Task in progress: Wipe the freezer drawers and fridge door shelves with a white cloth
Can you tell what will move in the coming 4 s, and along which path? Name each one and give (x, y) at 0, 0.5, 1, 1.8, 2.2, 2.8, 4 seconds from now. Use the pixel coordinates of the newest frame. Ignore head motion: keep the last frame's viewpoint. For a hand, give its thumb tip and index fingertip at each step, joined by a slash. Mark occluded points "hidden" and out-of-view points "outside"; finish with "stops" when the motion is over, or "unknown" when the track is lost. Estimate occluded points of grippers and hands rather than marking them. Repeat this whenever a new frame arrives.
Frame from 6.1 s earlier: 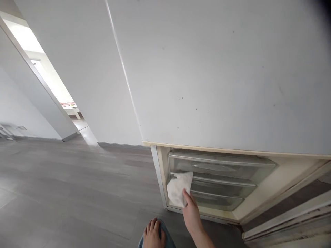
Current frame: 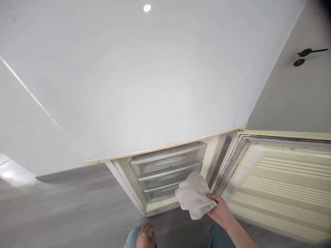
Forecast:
white cloth: (195, 195) (202, 197) (182, 204) (198, 212) (182, 218) (192, 216) (200, 212)
left hand: (151, 233)/(153, 226) (182, 199)/(184, 195) (178, 201)/(182, 200) (188, 201)/(188, 201) (174, 186)/(175, 185) (174, 190)/(175, 190) (183, 196)/(177, 197)
right hand: (206, 193)/(203, 196) (215, 208)/(205, 190) (203, 204)/(193, 185) (209, 192)/(201, 177) (203, 201)/(197, 197) (202, 200)/(192, 185) unknown

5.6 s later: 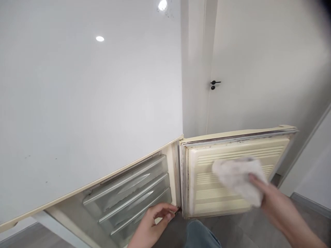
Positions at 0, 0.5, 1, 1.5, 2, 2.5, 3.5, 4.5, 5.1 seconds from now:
white cloth: (239, 177) (190, 137) (217, 133) (275, 125) (302, 123) (311, 147) (201, 163) (322, 168) (199, 157)
right hand: (243, 177)/(236, 174) (190, 146)/(185, 136) (225, 140)/(218, 133) (279, 128)/(271, 126) (312, 129)/(302, 133) (291, 150)/(307, 144) (200, 177)/(195, 167) (290, 171)/(314, 164) (199, 172)/(194, 161)

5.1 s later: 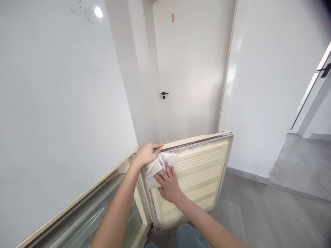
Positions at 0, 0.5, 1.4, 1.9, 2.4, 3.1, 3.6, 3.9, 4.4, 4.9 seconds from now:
white cloth: (159, 167) (203, 152) (162, 165) (220, 148) (213, 158) (204, 170) (222, 172) (170, 190) (188, 186) (220, 165)
right hand: (161, 184)/(155, 173) (199, 167)/(199, 155) (162, 181)/(158, 168) (209, 160)/(214, 148) unknown

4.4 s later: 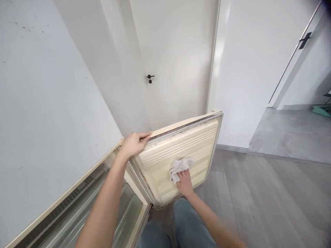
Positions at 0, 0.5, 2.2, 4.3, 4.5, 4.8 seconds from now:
white cloth: (180, 167) (208, 144) (212, 156) hidden (173, 186) (199, 165)
right hand: (177, 179)/(174, 171) (196, 151)/(204, 143) (204, 158)/(207, 157) unknown

